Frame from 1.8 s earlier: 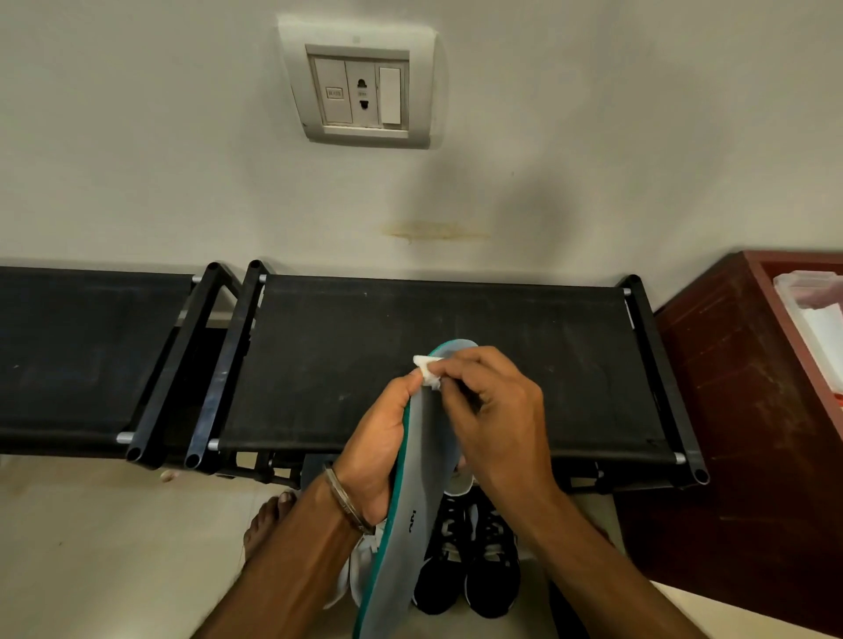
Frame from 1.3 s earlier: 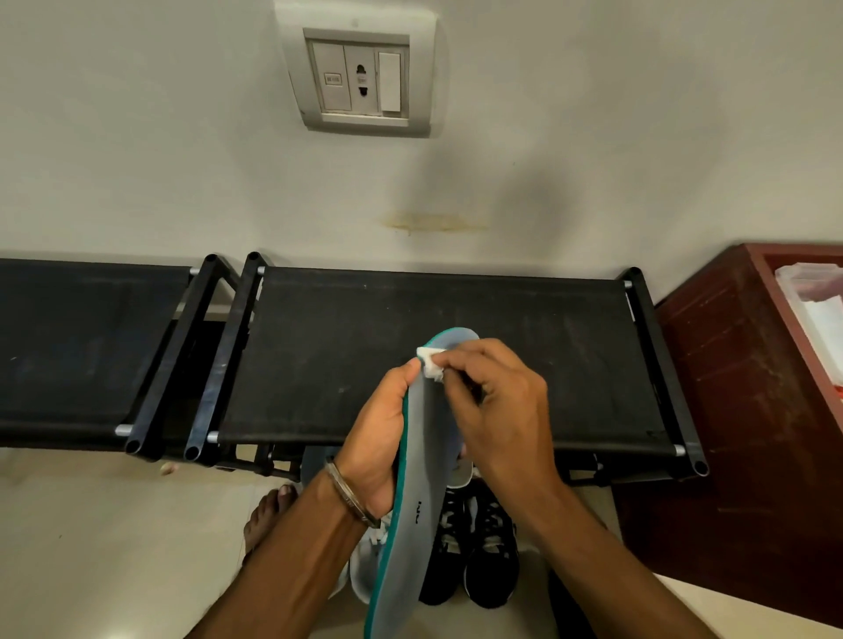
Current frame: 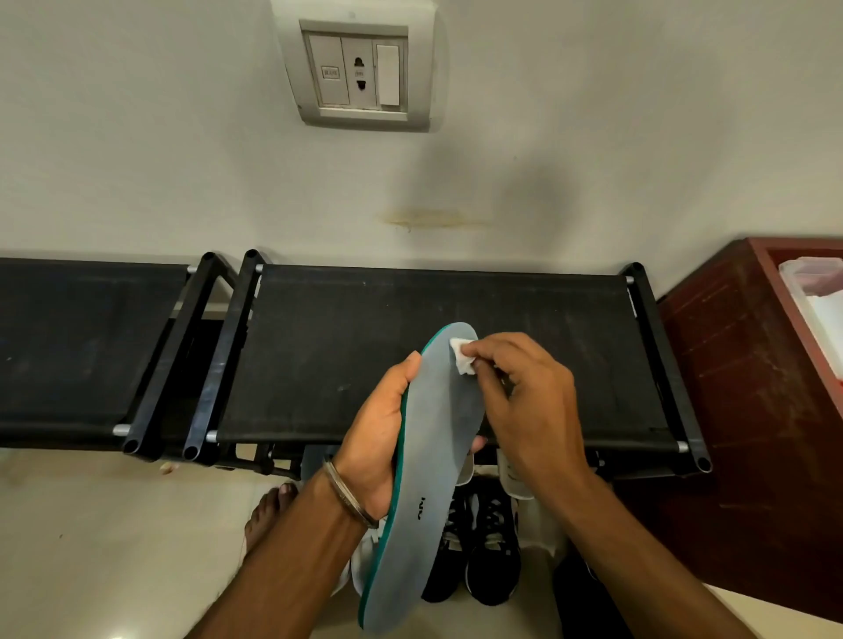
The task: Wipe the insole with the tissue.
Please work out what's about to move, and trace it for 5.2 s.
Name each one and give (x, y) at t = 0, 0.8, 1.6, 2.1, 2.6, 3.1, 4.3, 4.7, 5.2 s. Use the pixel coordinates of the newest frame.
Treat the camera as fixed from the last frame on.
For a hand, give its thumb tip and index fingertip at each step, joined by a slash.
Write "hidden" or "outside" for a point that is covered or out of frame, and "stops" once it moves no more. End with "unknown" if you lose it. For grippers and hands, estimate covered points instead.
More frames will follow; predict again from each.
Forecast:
small folded white tissue: (461, 354) (451, 363) (454, 351) (438, 373) (392, 405) (486, 336) (387, 416) (397, 405) (395, 408)
left hand: (417, 356)/(470, 368) (406, 355)/(464, 368) (388, 349)/(451, 357) (419, 362)/(475, 374) (405, 357)/(463, 374) (413, 359)/(467, 372) (394, 353)/(453, 368) (395, 353)/(455, 371) (384, 351)/(447, 364)
right hand: (481, 365)/(469, 350) (463, 377)/(456, 364) (466, 364)/(458, 350) (454, 377)/(445, 362) (412, 405)/(400, 391) (500, 348)/(491, 336) (405, 421)/(392, 410) (414, 411)/(402, 401) (412, 413)/(399, 401)

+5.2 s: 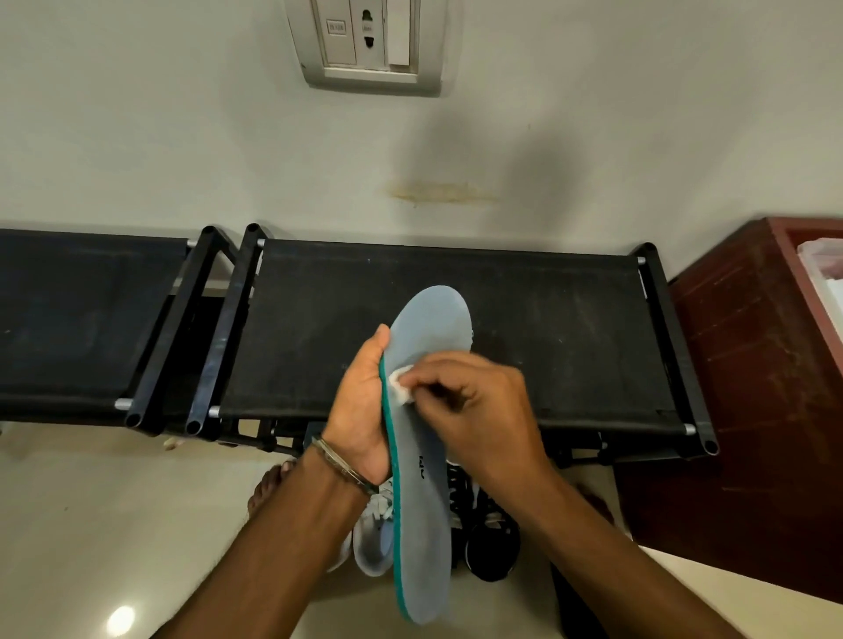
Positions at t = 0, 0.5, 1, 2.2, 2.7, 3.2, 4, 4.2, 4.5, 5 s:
blue-grey insole with teal edge: (418, 448) (426, 444) (445, 424) (450, 431) (445, 432) (418, 406) (425, 425) (443, 421) (419, 415) (416, 395)
small folded white tissue: (400, 385) (430, 364) (438, 358) (460, 342) (471, 335) (395, 393) (408, 375) (439, 349) (388, 407) (392, 406)
left hand: (390, 327)/(454, 342) (395, 325)/(462, 340) (419, 334)/(479, 346) (422, 344)/(478, 354) (419, 343)/(476, 358) (388, 325)/(453, 337) (402, 339)/(462, 346) (422, 340)/(480, 347) (391, 323)/(454, 334) (380, 316)/(447, 329)
right hand: (418, 390)/(405, 378) (442, 371)/(434, 355) (450, 363)/(441, 349) (471, 349)/(463, 337) (483, 341)/(474, 332) (415, 398)/(403, 389) (423, 380)/(413, 369) (449, 356)/(442, 344) (403, 405)/(393, 397) (410, 407)/(398, 400)

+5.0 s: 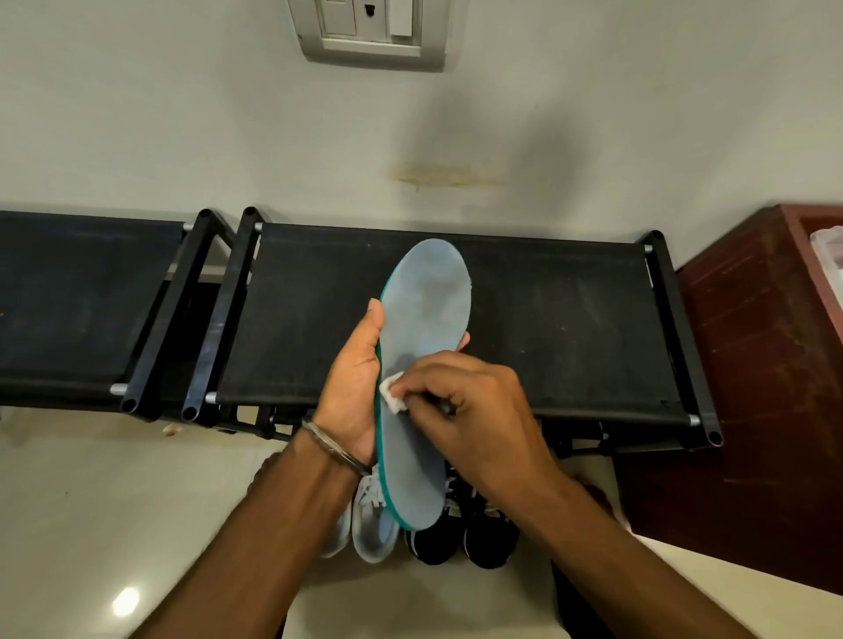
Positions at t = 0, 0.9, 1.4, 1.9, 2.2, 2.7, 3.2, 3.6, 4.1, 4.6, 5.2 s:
blue-grey insole with teal edge: (416, 382) (419, 376) (438, 404) (449, 396) (451, 382) (448, 375) (451, 372) (437, 355) (453, 371) (454, 344) (427, 335)
small folded white tissue: (391, 393) (387, 397) (417, 371) (466, 332) (469, 326) (449, 336) (438, 348) (393, 407) (452, 333) (426, 362) (395, 393)
left hand: (380, 302)/(449, 315) (384, 305)/(440, 321) (408, 320)/(461, 335) (416, 320)/(473, 329) (443, 332)/(490, 335) (425, 328)/(478, 331) (432, 329)/(485, 330) (405, 316)/(467, 328) (443, 330)/(488, 332) (421, 325)/(477, 331) (396, 308)/(454, 317)
right hand: (410, 395)/(398, 387) (409, 395)/(397, 387) (436, 373)/(423, 365) (475, 340)/(468, 330) (479, 334)/(474, 324) (460, 346)/(451, 335) (451, 352)/(442, 343) (411, 403)/(396, 395) (468, 338)/(461, 326) (443, 366)/(430, 358) (416, 394)/(401, 385)

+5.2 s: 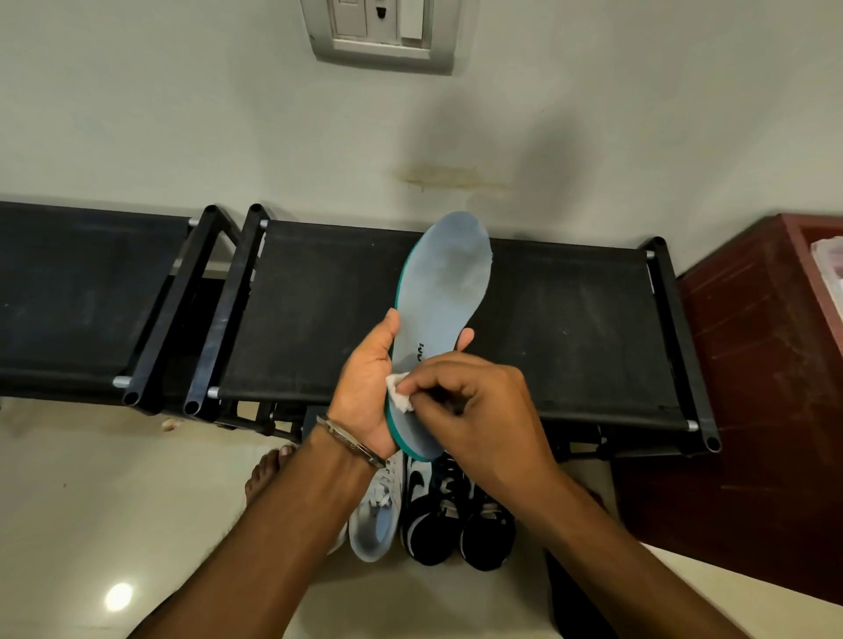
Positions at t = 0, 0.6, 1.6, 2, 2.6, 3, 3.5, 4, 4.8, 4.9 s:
blue-grey insole with teal edge: (431, 335) (410, 326) (396, 319) (409, 328) (460, 358) (414, 336) (385, 324) (394, 329) (417, 337) (406, 333)
small folded white tissue: (398, 391) (410, 387) (406, 391) (373, 409) (434, 339) (381, 397) (373, 419) (408, 377) (417, 372) (403, 384)
left hand: (400, 307)/(457, 317) (377, 301)/(437, 302) (363, 297)/(421, 296) (376, 304)/(432, 311) (423, 324)/(484, 329) (375, 299)/(442, 320) (346, 292)/(397, 290) (353, 302)/(408, 292) (379, 308)/(442, 317) (366, 304)/(422, 307)
right hand: (418, 393)/(404, 383) (421, 390)/(412, 383) (416, 391)/(410, 384) (396, 406)/(381, 400) (449, 343)/(439, 331) (398, 399)/(385, 390) (392, 414)/(382, 408) (423, 380)/(414, 370) (431, 374)/(422, 362) (416, 386)/(406, 375)

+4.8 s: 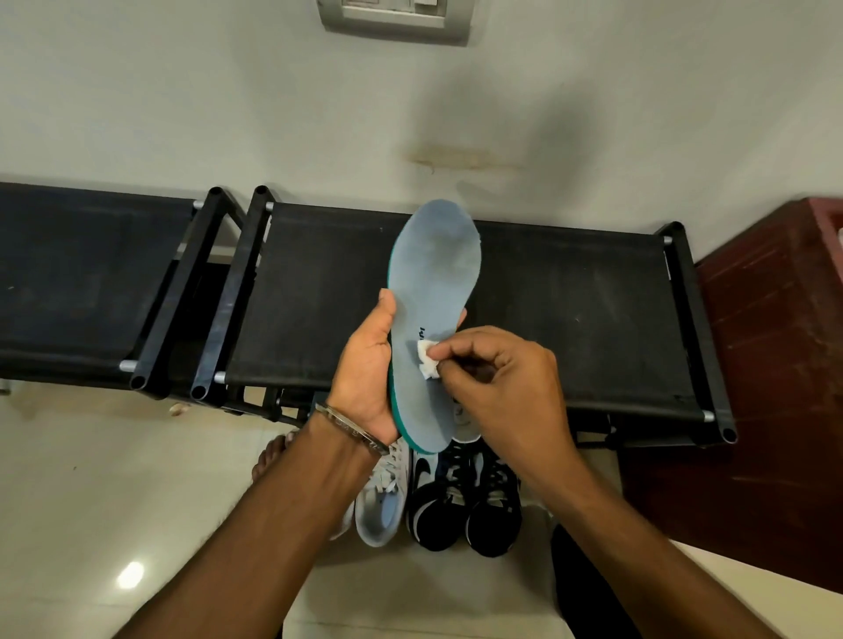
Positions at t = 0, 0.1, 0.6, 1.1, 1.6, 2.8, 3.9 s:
blue-grey insole with teal edge: (427, 323) (415, 319) (418, 331) (463, 349) (426, 330) (435, 334) (447, 360)
small folded white tissue: (427, 358) (412, 371) (393, 380) (436, 332) (397, 392) (394, 391) (406, 376)
left hand: (388, 292)/(452, 303) (374, 288)/(432, 292) (385, 292)/(438, 297) (422, 305)/(484, 313) (401, 294)/(457, 301) (411, 287)/(468, 294) (415, 293)/(470, 301)
right hand: (441, 360)/(432, 348) (426, 373)/(416, 361) (408, 382)/(395, 371) (449, 339)/(440, 324) (416, 391)/(398, 383) (416, 387)/(401, 381) (423, 378)/(411, 371)

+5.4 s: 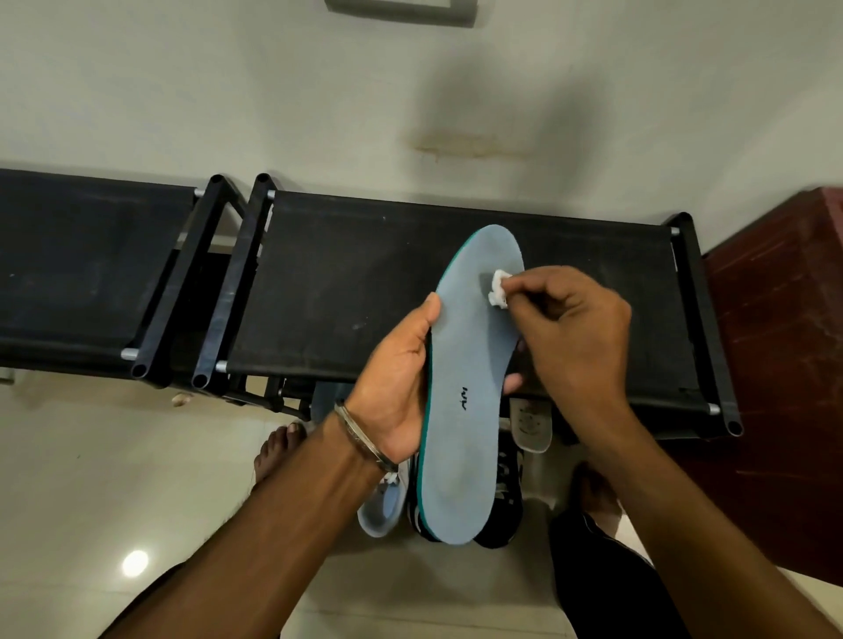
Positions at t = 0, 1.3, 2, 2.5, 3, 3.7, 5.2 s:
blue-grey insole with teal edge: (466, 379) (454, 390) (452, 388) (458, 408) (445, 402) (454, 409) (438, 418)
small folded white tissue: (499, 289) (464, 315) (457, 322) (467, 311) (432, 346) (455, 325) (417, 341)
left hand: (439, 301)/(494, 306) (425, 285)/(490, 299) (418, 288)/(479, 301) (432, 292)/(490, 306) (425, 288)/(487, 302) (434, 296)/(493, 307) (428, 295)/(488, 316)
right hand: (510, 293)/(506, 279) (464, 332)/(456, 321) (467, 329)/(460, 318) (468, 326)/(462, 315) (447, 350)/(440, 339) (471, 330)/(461, 318) (436, 345)/(422, 335)

